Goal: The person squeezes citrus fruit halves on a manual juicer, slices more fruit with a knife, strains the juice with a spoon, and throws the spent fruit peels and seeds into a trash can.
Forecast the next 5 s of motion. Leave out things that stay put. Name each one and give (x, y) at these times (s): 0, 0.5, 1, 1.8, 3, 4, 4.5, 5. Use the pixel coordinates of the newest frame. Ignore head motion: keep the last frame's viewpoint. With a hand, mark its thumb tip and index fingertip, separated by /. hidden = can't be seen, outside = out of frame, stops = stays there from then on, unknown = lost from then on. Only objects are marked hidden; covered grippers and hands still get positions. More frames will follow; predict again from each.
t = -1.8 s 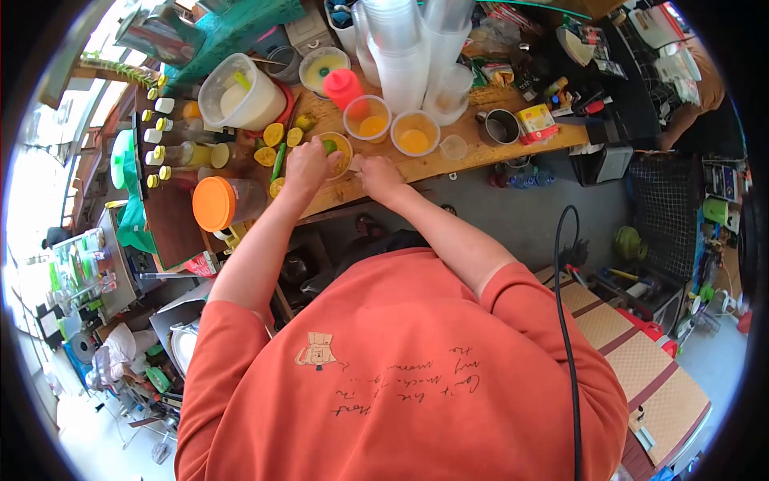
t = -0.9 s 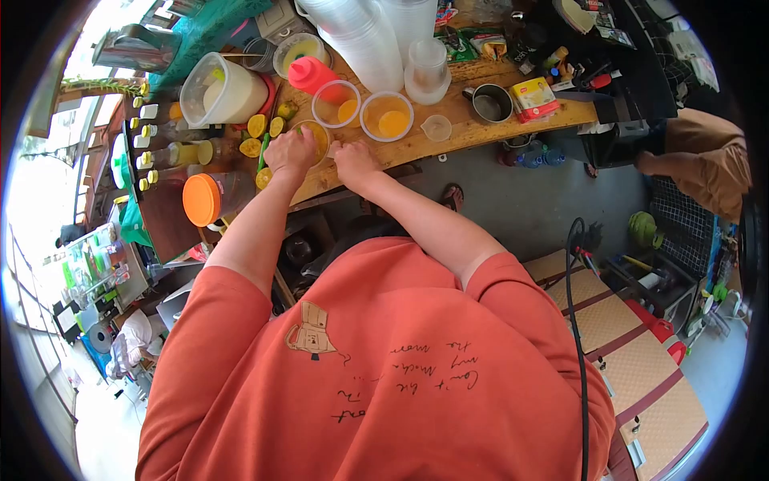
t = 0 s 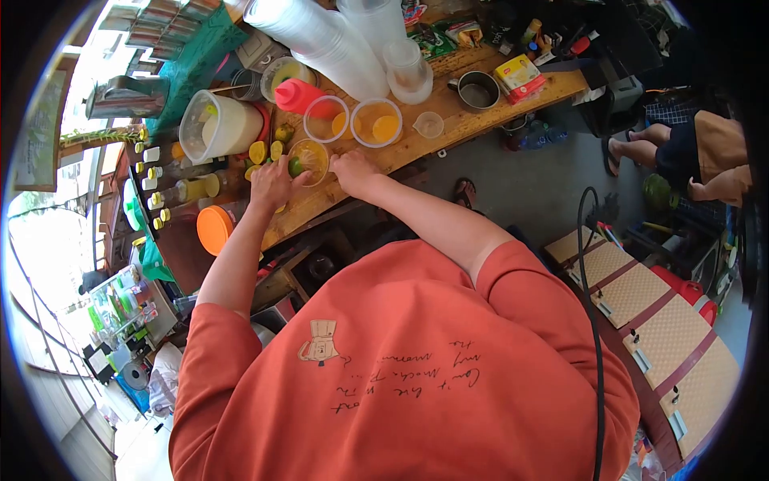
left hand: (310, 173)/(285, 164) (314, 155)/(294, 167) (310, 148)/(296, 163) (316, 153)/(293, 159) (301, 144)/(291, 161) (267, 192)/(258, 190) (269, 190)/(262, 185) (280, 209)/(266, 201)
right hand: (339, 168)/(339, 167) (341, 167)/(340, 167) (340, 172)/(339, 169) (338, 168)/(339, 167) (338, 168)/(340, 167) (350, 180)/(349, 173) stops

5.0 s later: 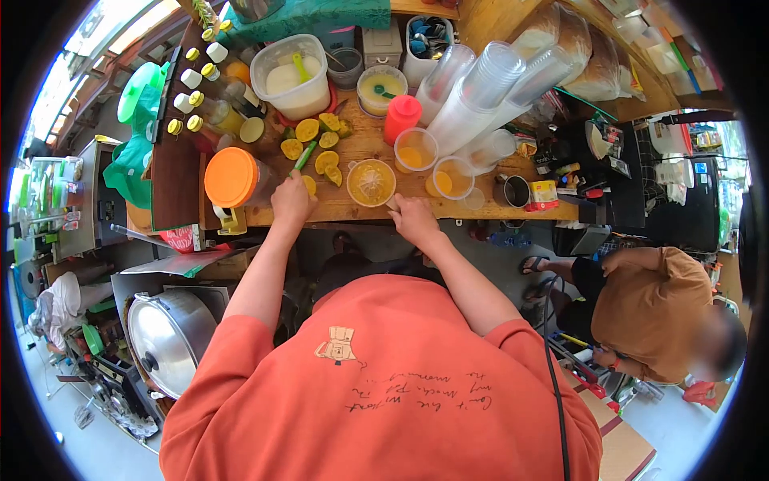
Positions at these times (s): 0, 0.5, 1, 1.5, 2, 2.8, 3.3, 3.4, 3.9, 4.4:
green-skinned citrus half: (308, 185) (374, 180) stops
left hand: (308, 196)/(298, 181) (371, 191)/(366, 169) (386, 190)/(364, 175) (393, 186)/(366, 186) (388, 180)/(362, 186) (378, 169)/(363, 178) (390, 195)/(365, 177) (388, 191)/(363, 178) (384, 172)/(362, 179) (390, 184)/(355, 176)

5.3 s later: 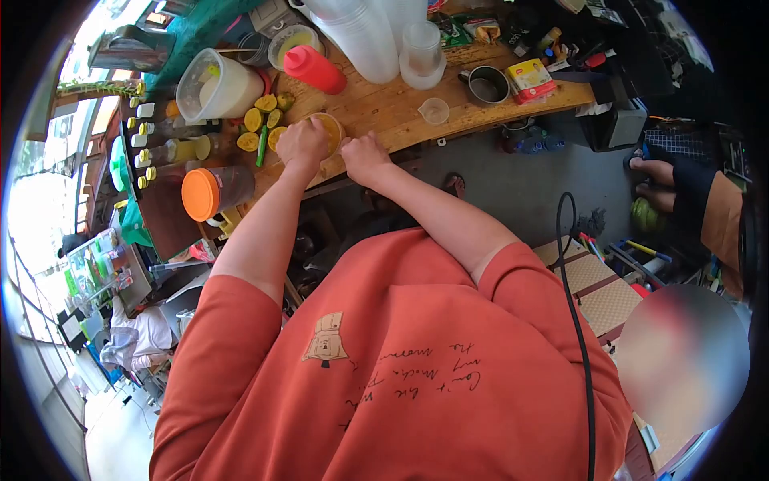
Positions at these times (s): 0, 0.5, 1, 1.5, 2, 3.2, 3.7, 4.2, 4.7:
green-skinned citrus half: (316, 132) (316, 131) (315, 137) (316, 130) (322, 129) (269, 101) (283, 99) stops
left hand: (317, 117)/(307, 135) (327, 128)/(310, 143) (317, 113)/(289, 134) (321, 123)/(308, 137) (322, 123)/(313, 138) (266, 98)/(267, 100) outside/(274, 0) outside outside
right hand: (350, 155)/(349, 156) (349, 153)/(349, 154) (349, 154)/(348, 155) (349, 154)/(349, 155) (349, 157)/(349, 151) (348, 165)/(360, 153) (641, 290)/(651, 289) (538, 350)/(532, 353) (587, 307)/(581, 311)

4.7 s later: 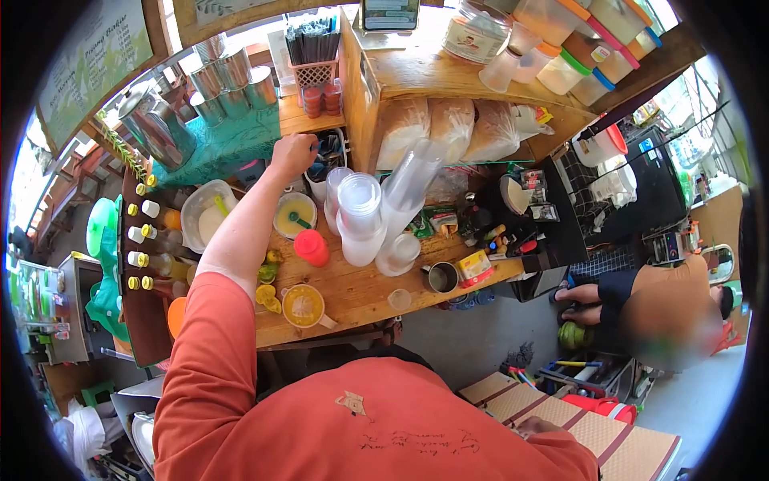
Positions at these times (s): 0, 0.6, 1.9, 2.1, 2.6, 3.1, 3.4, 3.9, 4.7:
metal spoon: hidden hidden (326, 137) (315, 143) (159, 268) (337, 369) (281, 318) (292, 307) hidden
left hand: (313, 151)/(313, 144) (324, 148)/(319, 147) (320, 147)/(317, 149) (314, 141)/(311, 139) (138, 274)/(137, 265) (330, 376)/(334, 378) (279, 321)/(277, 320) (288, 298)/(290, 292) (297, 301)/(299, 296)
right hand: (520, 427)/(515, 430) (533, 439)/(526, 441) (487, 429)/(485, 429) (484, 413)/(480, 414) (478, 331)/(477, 325) (388, 343)/(385, 337) (338, 334)/(339, 327) (328, 330)/(336, 319) (331, 328)/(334, 324)

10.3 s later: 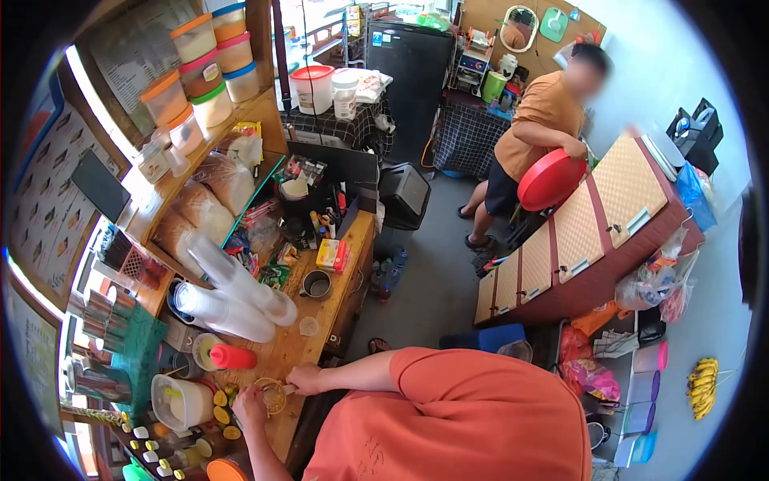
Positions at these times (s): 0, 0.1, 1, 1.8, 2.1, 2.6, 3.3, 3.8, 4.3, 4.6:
metal spoon: (263, 390) (261, 390) (257, 399) (258, 404) (257, 405) (257, 403) (259, 401) (258, 403) (257, 405) (256, 399)
left hand: (258, 392)/(257, 391) (255, 395)/(254, 393) (253, 405)/(252, 401) (256, 410)/(255, 406) (256, 413)/(254, 408) (256, 412)/(253, 406) (256, 408)/(253, 406) (252, 413)/(256, 415) (255, 411)/(252, 408) (252, 406)/(251, 403)
right hand: (298, 391)/(295, 387) (298, 392)/(296, 388) (298, 390)/(296, 387) (296, 412)/(299, 404) (295, 417)/(299, 409) (295, 416)/(299, 408) (328, 374)/(332, 370) (337, 359)/(341, 355) (333, 371)/(336, 367) (320, 391)/(320, 384)

